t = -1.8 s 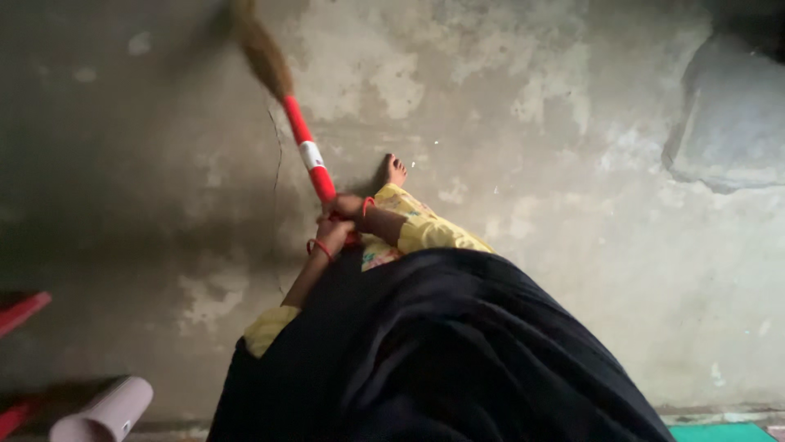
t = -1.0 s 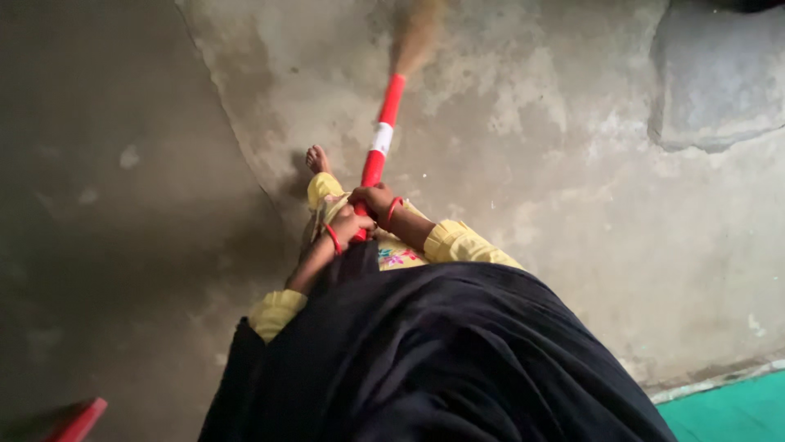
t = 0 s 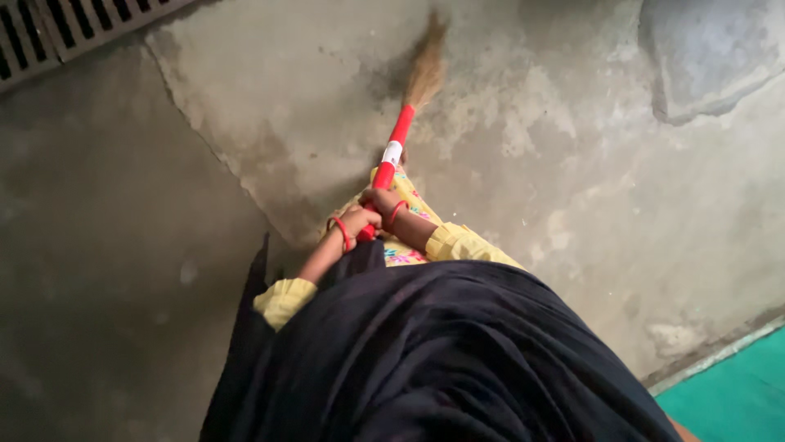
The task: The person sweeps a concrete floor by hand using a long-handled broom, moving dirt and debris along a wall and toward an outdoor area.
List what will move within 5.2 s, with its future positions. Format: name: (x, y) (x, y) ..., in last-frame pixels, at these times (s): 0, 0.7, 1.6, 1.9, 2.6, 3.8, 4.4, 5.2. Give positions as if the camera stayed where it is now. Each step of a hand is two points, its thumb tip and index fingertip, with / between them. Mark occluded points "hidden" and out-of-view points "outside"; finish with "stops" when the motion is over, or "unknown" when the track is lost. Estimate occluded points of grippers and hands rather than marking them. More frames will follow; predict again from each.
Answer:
grass broom with red handle: (402, 125) (341, 62) outside outside outside outside outside outside
left hand: (377, 223)/(378, 221) (368, 141)/(368, 142) (412, 12)/(413, 17) (423, 14)/(422, 19) outside outside outside outside
right hand: (363, 195)/(364, 196) (342, 128)/(343, 135) outside outside outside outside outside outside

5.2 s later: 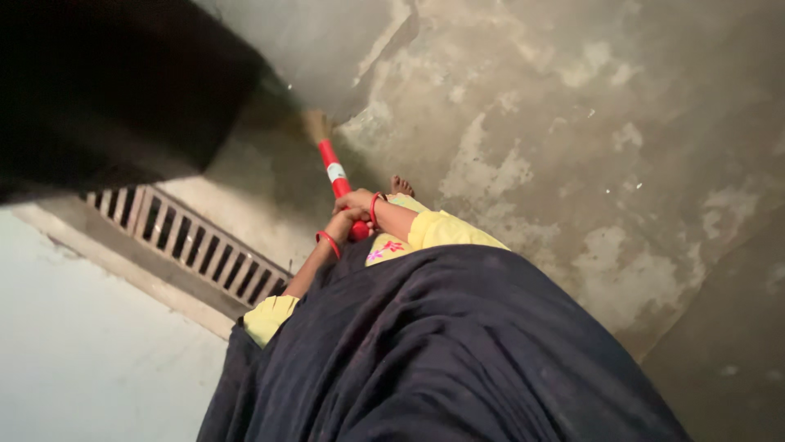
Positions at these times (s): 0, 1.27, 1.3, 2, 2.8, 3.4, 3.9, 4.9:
grass broom with red handle: (328, 152) (443, 192) (438, 182) (467, 74) (569, 67) (663, 177) (706, 34) outside
left hand: (364, 214)/(367, 215) (393, 216)/(394, 217) (386, 210)/(388, 211) (392, 175)/(392, 180) (492, 128)/(491, 131) (584, 157)/(581, 158) (626, 82)/(620, 85) outside
right hand: (336, 209)/(343, 211) (393, 190)/(388, 196) (385, 184)/(381, 191) (390, 140)/(391, 149) (487, 99)/(481, 106) (601, 142)/(597, 141) (638, 45)/(634, 44) outside

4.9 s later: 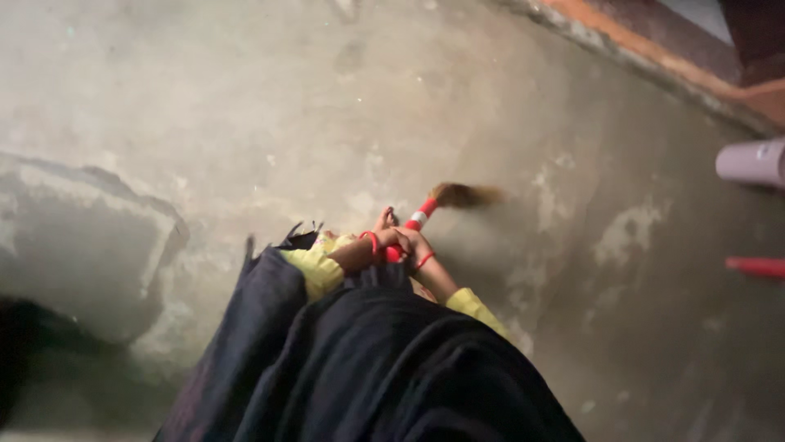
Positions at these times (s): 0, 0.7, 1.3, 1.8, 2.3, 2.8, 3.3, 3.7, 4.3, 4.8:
grass broom with red handle: (428, 206) (378, 87) (410, 75) (254, 8) (151, 20) outside outside outside outside outside
left hand: (398, 217)/(406, 229) (424, 193)/(422, 190) (413, 128)/(413, 129) (317, 70)/(318, 72) (271, 44)/(276, 46) outside outside outside outside outside
right hand: (392, 219)/(394, 228) (395, 170)/(392, 172) (384, 100)/(386, 114) (284, 74)/(291, 78) (240, 67)/(247, 72) outside outside outside outside outside

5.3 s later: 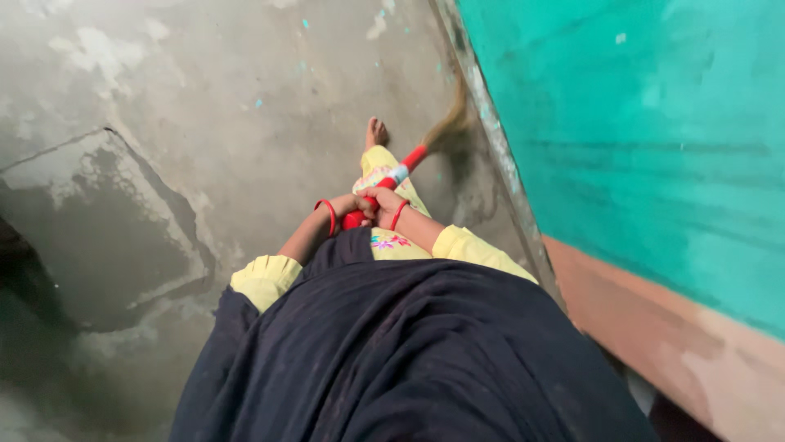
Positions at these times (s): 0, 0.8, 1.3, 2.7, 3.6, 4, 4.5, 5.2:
grass broom with red handle: (415, 157) outside outside outside outside outside outside outside
left hand: (371, 213)/(370, 213) (383, 63)/(381, 61) outside outside outside outside outside outside
right hand: (357, 189)/(357, 198) (348, 46)/(348, 54) outside outside outside outside outside outside

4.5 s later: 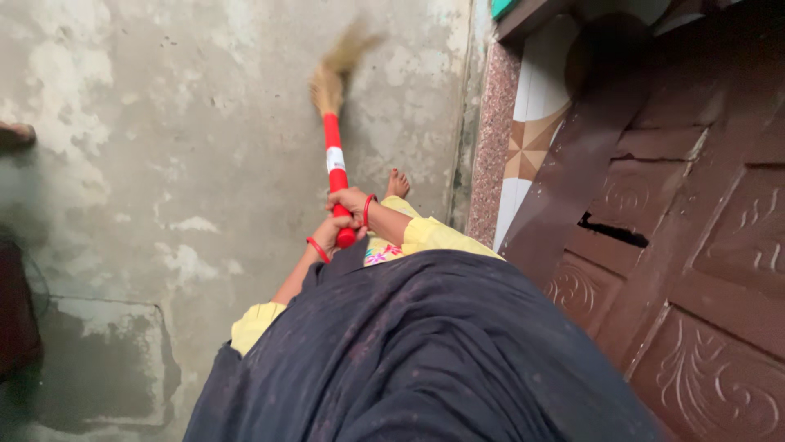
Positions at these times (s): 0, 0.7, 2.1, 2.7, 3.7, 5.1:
grass broom with red handle: (332, 131) (413, 82) outside outside outside outside
left hand: (357, 223)/(360, 221) (396, 148)/(399, 148) outside outside outside outside
right hand: (330, 203)/(331, 203) (379, 128)/(381, 131) outside outside outside outside

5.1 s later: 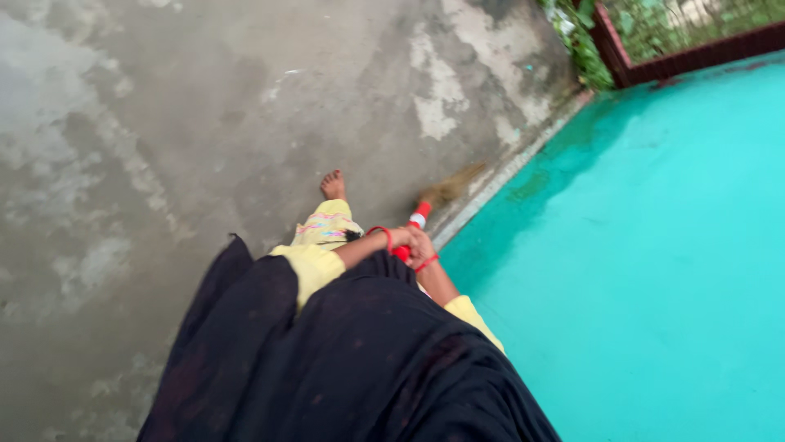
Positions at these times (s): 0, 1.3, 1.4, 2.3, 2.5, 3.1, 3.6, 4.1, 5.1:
grass broom with red handle: (423, 210) (448, 36) (444, 24) outside outside outside outside outside outside
left hand: (421, 253)/(419, 255) (458, 103)/(458, 104) (464, 93)/(464, 94) (511, 22)/(510, 24) outside outside outside outside outside
right hand: (404, 223)/(396, 226) (436, 89)/(431, 91) (438, 80)/(434, 83) outside/(481, 3) outside outside outside outside outside

